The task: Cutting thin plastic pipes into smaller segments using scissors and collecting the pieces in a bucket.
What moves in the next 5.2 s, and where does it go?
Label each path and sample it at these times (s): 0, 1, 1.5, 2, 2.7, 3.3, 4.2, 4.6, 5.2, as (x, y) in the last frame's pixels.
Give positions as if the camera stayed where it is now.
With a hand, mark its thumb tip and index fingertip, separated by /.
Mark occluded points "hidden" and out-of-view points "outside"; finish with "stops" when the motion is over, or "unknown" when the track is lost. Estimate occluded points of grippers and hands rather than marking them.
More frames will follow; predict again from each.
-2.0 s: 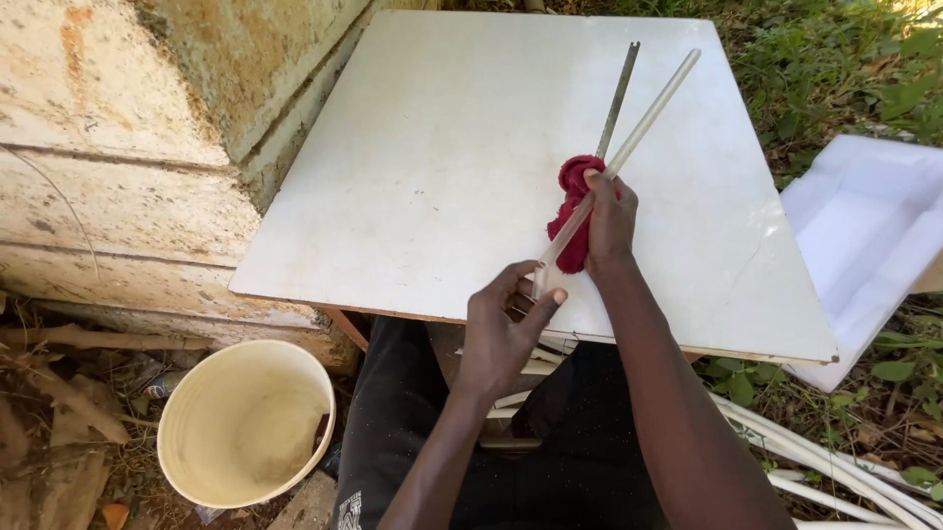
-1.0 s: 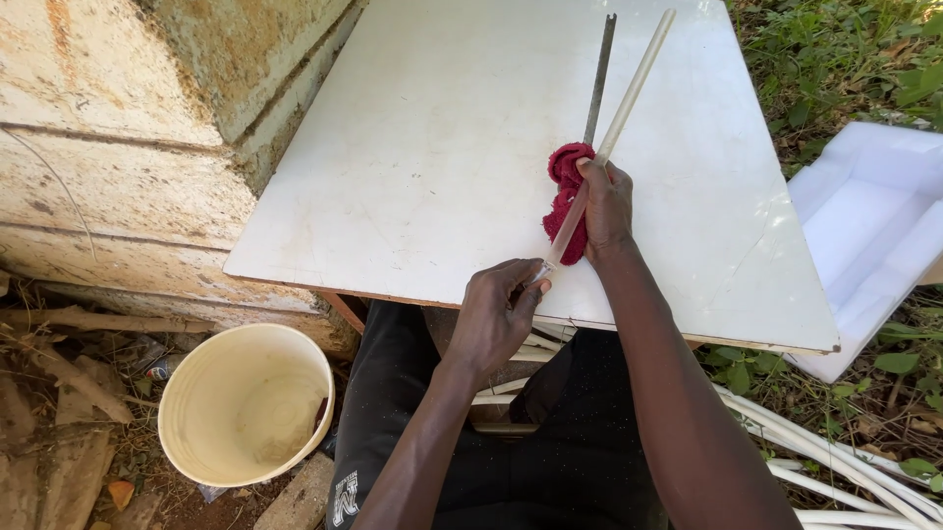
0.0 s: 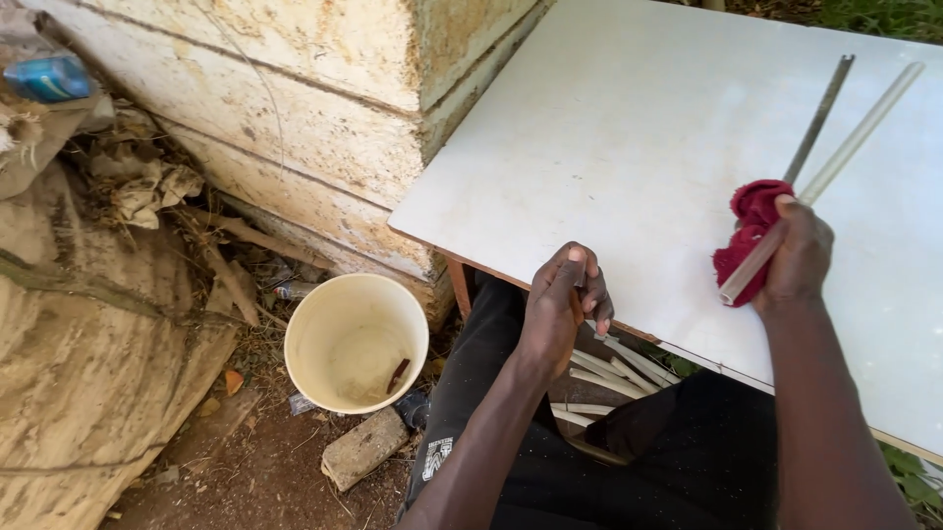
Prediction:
long thin white plastic pipe: (819, 184) hidden hidden (752, 271) (842, 168) (848, 177) outside (923, 296) (831, 337)
short white pipe segment: (597, 330) (342, 337) hidden hidden hidden hidden hidden hidden hidden
hacksaw blade with red cloth grip: (788, 180) hidden hidden (749, 204) (798, 173) (819, 169) outside outside outside
left hand: (574, 254)/(596, 281) (323, 325)/(332, 333) (312, 352)/(320, 349) (339, 274)/(346, 301) (750, 287)/(735, 315) (752, 277)/(777, 312) outside outside outside

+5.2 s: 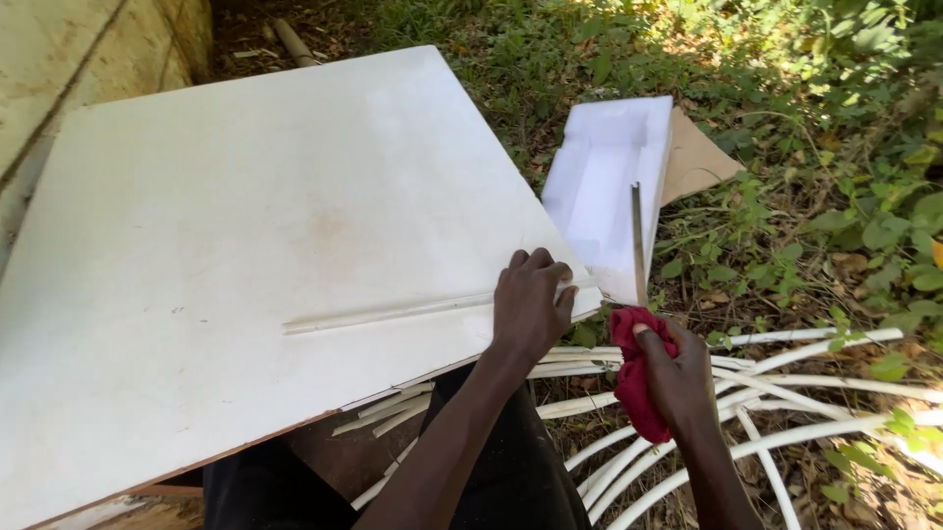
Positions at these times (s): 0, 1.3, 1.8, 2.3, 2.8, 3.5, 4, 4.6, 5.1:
long thin white plastic pipe: (439, 306) (469, 292) (468, 295) (464, 300) (462, 296) (464, 303) (467, 294) (465, 303) (462, 302)
hacksaw blade with red cloth grip: (642, 300) (622, 297) (625, 301) (622, 307) (620, 300) (614, 282) (620, 284) (611, 275) (610, 270)
left hand: (573, 289)/(569, 274) (604, 282)/(606, 274) (601, 281)/(604, 276) (601, 284)/(604, 280) (600, 283)/(602, 279) stops
right hand: (643, 325)/(626, 329) (621, 325)/(622, 330) (628, 323)/(627, 333) (616, 319)/(619, 336) (611, 315)/(614, 333) (612, 300)/(615, 312) (610, 308)/(619, 323) (609, 294)/(611, 304) (608, 305)/(612, 317)

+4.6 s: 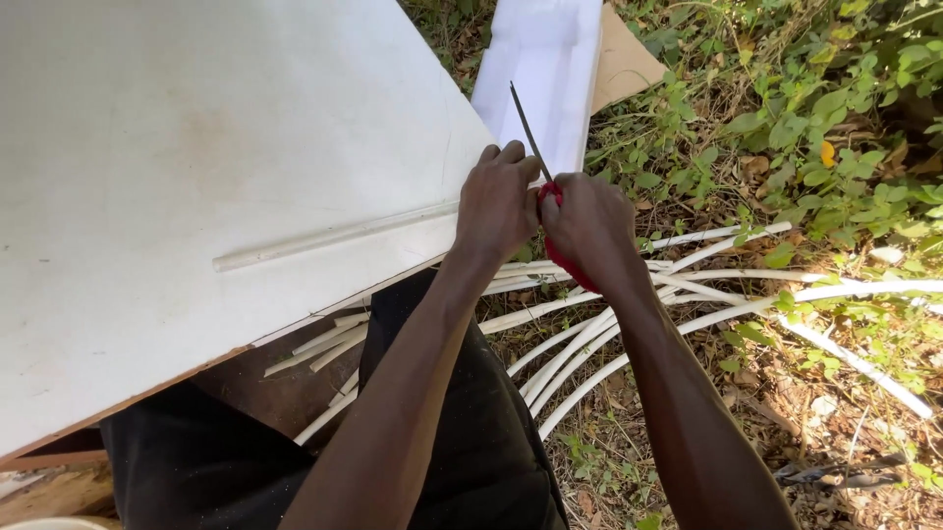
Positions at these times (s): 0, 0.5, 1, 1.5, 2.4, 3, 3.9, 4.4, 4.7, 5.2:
hacksaw blade with red cloth grip: (550, 180) (548, 173) (549, 177) (548, 184) (548, 184) (557, 208) (577, 244) (571, 226) (571, 233) (548, 164)
right hand: (547, 201)/(549, 212) (547, 212)/(551, 225) (547, 211)/(560, 226) (548, 208)/(554, 218) (547, 211)/(555, 227) (550, 233)/(552, 252) (584, 261)/(582, 274) (577, 240)/(576, 244) (577, 249)/(581, 251) (542, 204)/(541, 205)

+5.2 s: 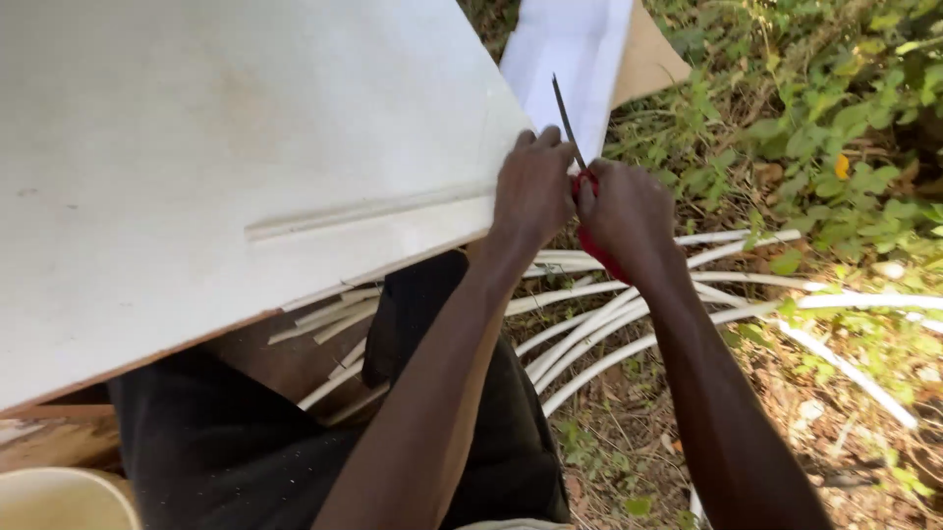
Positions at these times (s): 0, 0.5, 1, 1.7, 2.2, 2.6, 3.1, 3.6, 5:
hacksaw blade with red cloth grip: (582, 166) (580, 188) (606, 233) (583, 211) (585, 218) (581, 216) (588, 210) (604, 233) (604, 222)
right hand: (573, 205)/(570, 207) (585, 208)/(581, 214) (604, 252)/(605, 257) (576, 244)/(582, 247) (583, 243)/(576, 273) (596, 242)/(596, 258) (597, 236)/(599, 248) (607, 256)/(610, 274) (605, 257)/(608, 269)

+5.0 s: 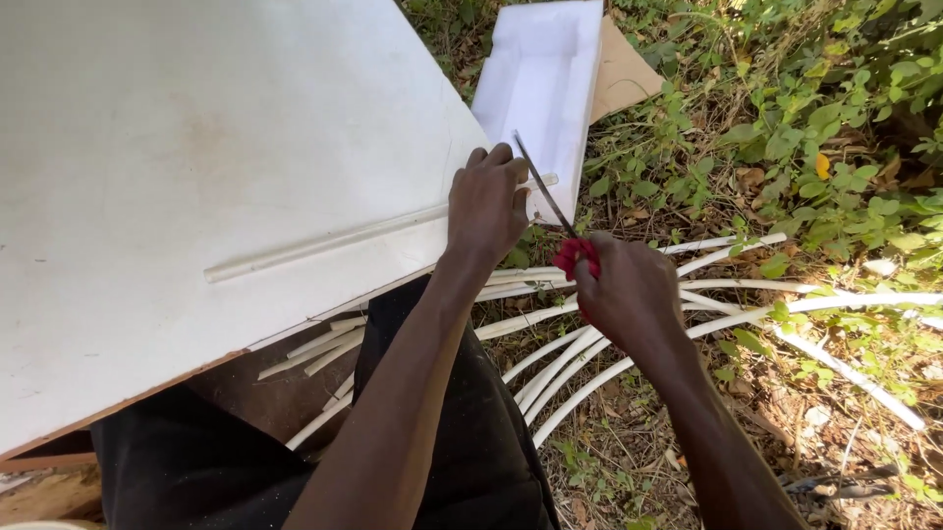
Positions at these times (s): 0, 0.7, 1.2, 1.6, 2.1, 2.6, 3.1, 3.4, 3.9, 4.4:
hacksaw blade with red cloth grip: (572, 233) (543, 208) (534, 212) (571, 244) (544, 198) (546, 211) (569, 221) (548, 200) (544, 204) (572, 236)
right hand: (574, 268)/(580, 279) (543, 233)/(549, 253) (534, 243)/(527, 257) (576, 271)/(582, 287) (548, 232)/(555, 242) (544, 236)/(538, 253) (573, 253)/(581, 256) (540, 235)/(550, 247) (547, 229)/(540, 244) (585, 266)/(592, 269)

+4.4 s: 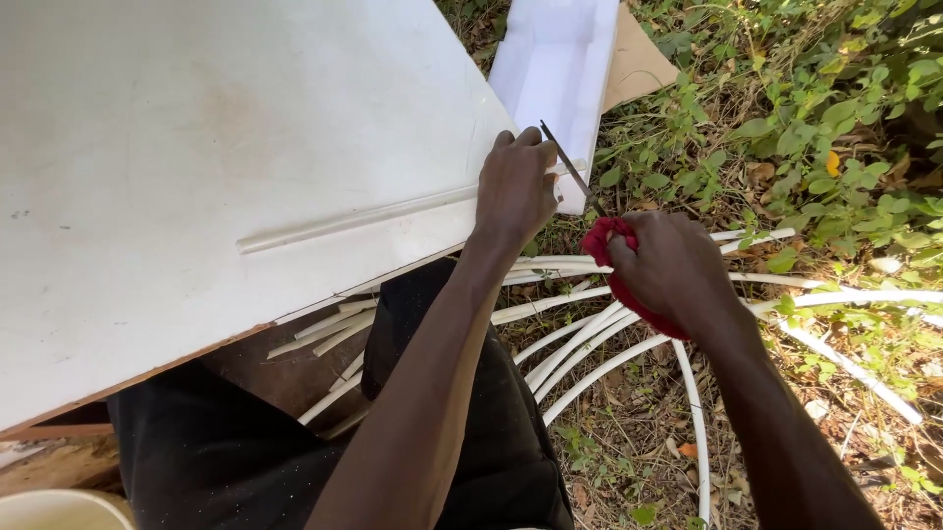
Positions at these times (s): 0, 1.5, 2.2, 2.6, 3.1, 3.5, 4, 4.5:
long thin white plastic pipe: (413, 205) (416, 211) (406, 210) (408, 212) (405, 199) (401, 199) (411, 212) (396, 187)
hacksaw blade with red cloth grip: (601, 213) (638, 237) (584, 215) (571, 221) (606, 226) (567, 183) (577, 200) (567, 161)
right hand: (614, 243)/(619, 247) (653, 261)/(652, 269) (575, 241)/(583, 246) (561, 245)/(563, 265) (608, 256)/(609, 272) (573, 211)/(571, 226) (575, 229)/(572, 246) (571, 197)/(580, 218)

